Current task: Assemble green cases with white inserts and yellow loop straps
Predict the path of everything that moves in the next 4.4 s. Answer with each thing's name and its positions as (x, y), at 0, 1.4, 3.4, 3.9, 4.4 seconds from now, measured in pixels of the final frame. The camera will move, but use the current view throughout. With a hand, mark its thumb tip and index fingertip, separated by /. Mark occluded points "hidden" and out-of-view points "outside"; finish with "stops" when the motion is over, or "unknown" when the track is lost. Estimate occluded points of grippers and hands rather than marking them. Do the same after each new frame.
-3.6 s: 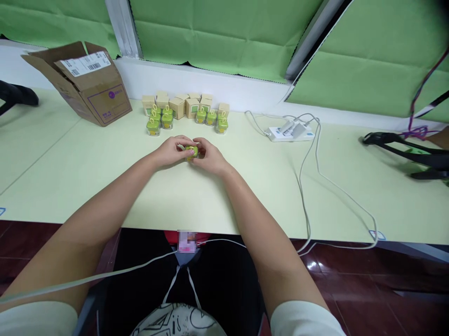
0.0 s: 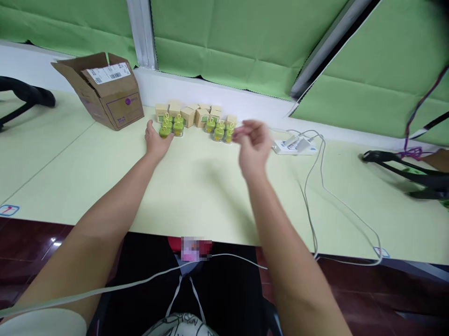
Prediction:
green case shell: (165, 130) (203, 163) stops
yellow loop strap: (166, 121) (207, 158) stops
left hand: (172, 134)/(154, 121) (209, 173)/(207, 166) (209, 170)/(208, 161) stops
right hand: (232, 136)/(232, 132) (203, 158)/(208, 161) unknown

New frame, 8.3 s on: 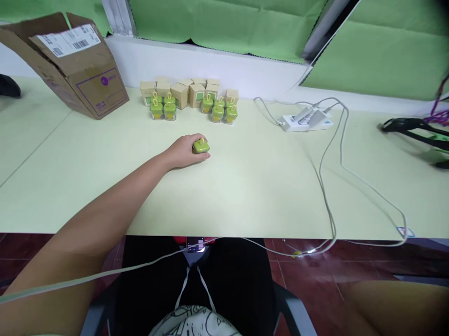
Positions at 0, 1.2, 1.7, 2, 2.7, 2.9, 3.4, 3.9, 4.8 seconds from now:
green case shell: (201, 146) (203, 146) (206, 141) (221, 138) (217, 137) (219, 138) (219, 146) (219, 140) (217, 139)
clear plastic case cover: hidden hidden (201, 148) (192, 138) hidden hidden hidden hidden hidden
yellow loop strap: (203, 140) (204, 141) hidden hidden hidden hidden hidden hidden (182, 140)
left hand: (210, 156)/(206, 146) (210, 157)/(208, 147) (210, 157)/(205, 148) (199, 145)/(196, 129) (213, 143)/(215, 133) (211, 145)/(216, 138) (209, 153)/(214, 145) (215, 150)/(215, 142) (213, 149)/(215, 143)

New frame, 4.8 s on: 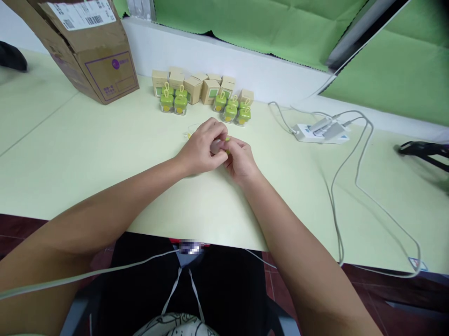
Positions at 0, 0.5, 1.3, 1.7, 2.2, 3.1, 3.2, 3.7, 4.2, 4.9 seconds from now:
green case shell: (227, 140) (230, 141) (234, 143) (233, 141) (229, 140) (228, 137) (227, 138) (229, 136) (234, 140) (237, 134)
white rounded insert: (216, 147) (228, 142) (224, 144) (225, 143) (227, 138) (225, 140) (225, 140) (227, 140) (224, 141) (216, 148)
left hand: (220, 150)/(225, 144) (232, 150)/(237, 137) (224, 149)/(230, 143) (225, 151)/(230, 140) (219, 148)/(226, 137) (217, 148)/(233, 133) (216, 148)/(233, 134) (218, 147)/(235, 132) (224, 148)/(234, 129) (217, 152)/(215, 148)
right hand: (215, 140)/(219, 145) (225, 130)/(226, 140) (223, 135)/(223, 143) (224, 134)/(221, 139) (227, 129)/(219, 137) (219, 140)/(217, 142) (219, 140)/(217, 144) (220, 138)/(219, 139) (228, 134)/(231, 136) (226, 133)/(232, 133)

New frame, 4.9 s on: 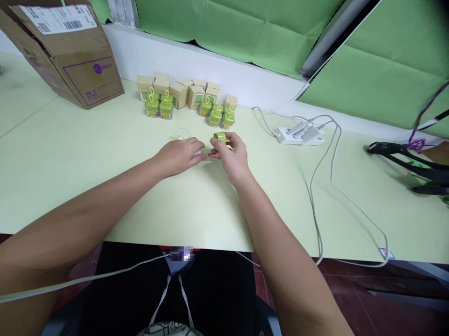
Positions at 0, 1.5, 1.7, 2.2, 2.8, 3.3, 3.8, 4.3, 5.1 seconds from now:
green case shell: (220, 138) (219, 139) (219, 139) (219, 139) (218, 140) (209, 141) (205, 134) stops
yellow loop strap: (173, 139) hidden hidden hidden hidden hidden hidden hidden (196, 136)
left hand: (203, 155)/(201, 152) (196, 132)/(197, 142) (195, 134)/(197, 141) (197, 137)/(199, 135) (195, 135)/(199, 133) (206, 154)/(214, 135) (208, 146)/(209, 128) (211, 145)/(209, 132) (201, 140)/(202, 144)
right hand: (209, 137)/(216, 137) (208, 136)/(214, 138) (207, 136)/(214, 138) (207, 137)/(214, 138) (208, 138)/(213, 139) (202, 138)/(204, 141) (214, 132)/(210, 135) stops

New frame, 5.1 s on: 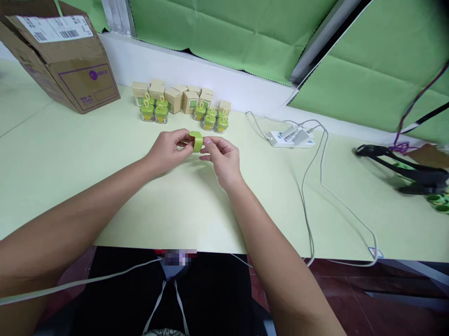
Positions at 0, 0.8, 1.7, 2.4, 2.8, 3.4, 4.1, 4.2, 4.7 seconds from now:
green case shell: (196, 141) (205, 158) (202, 159) (202, 159) hidden hidden hidden hidden hidden
white rounded insert: (191, 147) (191, 147) (194, 127) (189, 136) (167, 146) (178, 141) (186, 142) stops
yellow loop strap: (189, 140) (189, 151) (182, 157) hidden hidden hidden hidden hidden hidden
left hand: (195, 144)/(196, 147) (186, 148)/(185, 154) (184, 133)/(191, 120) (195, 140)/(202, 119) (160, 106)/(197, 120) (180, 109)/(206, 126) (188, 116)/(207, 135) (188, 116)/(207, 135) (192, 118)/(207, 136)
right hand: (201, 136)/(200, 140) (210, 153)/(203, 151) (203, 127)/(198, 124) (197, 141)/(196, 130) (169, 159)/(174, 146) (187, 144)/(185, 137) (193, 144)/(189, 141) stops

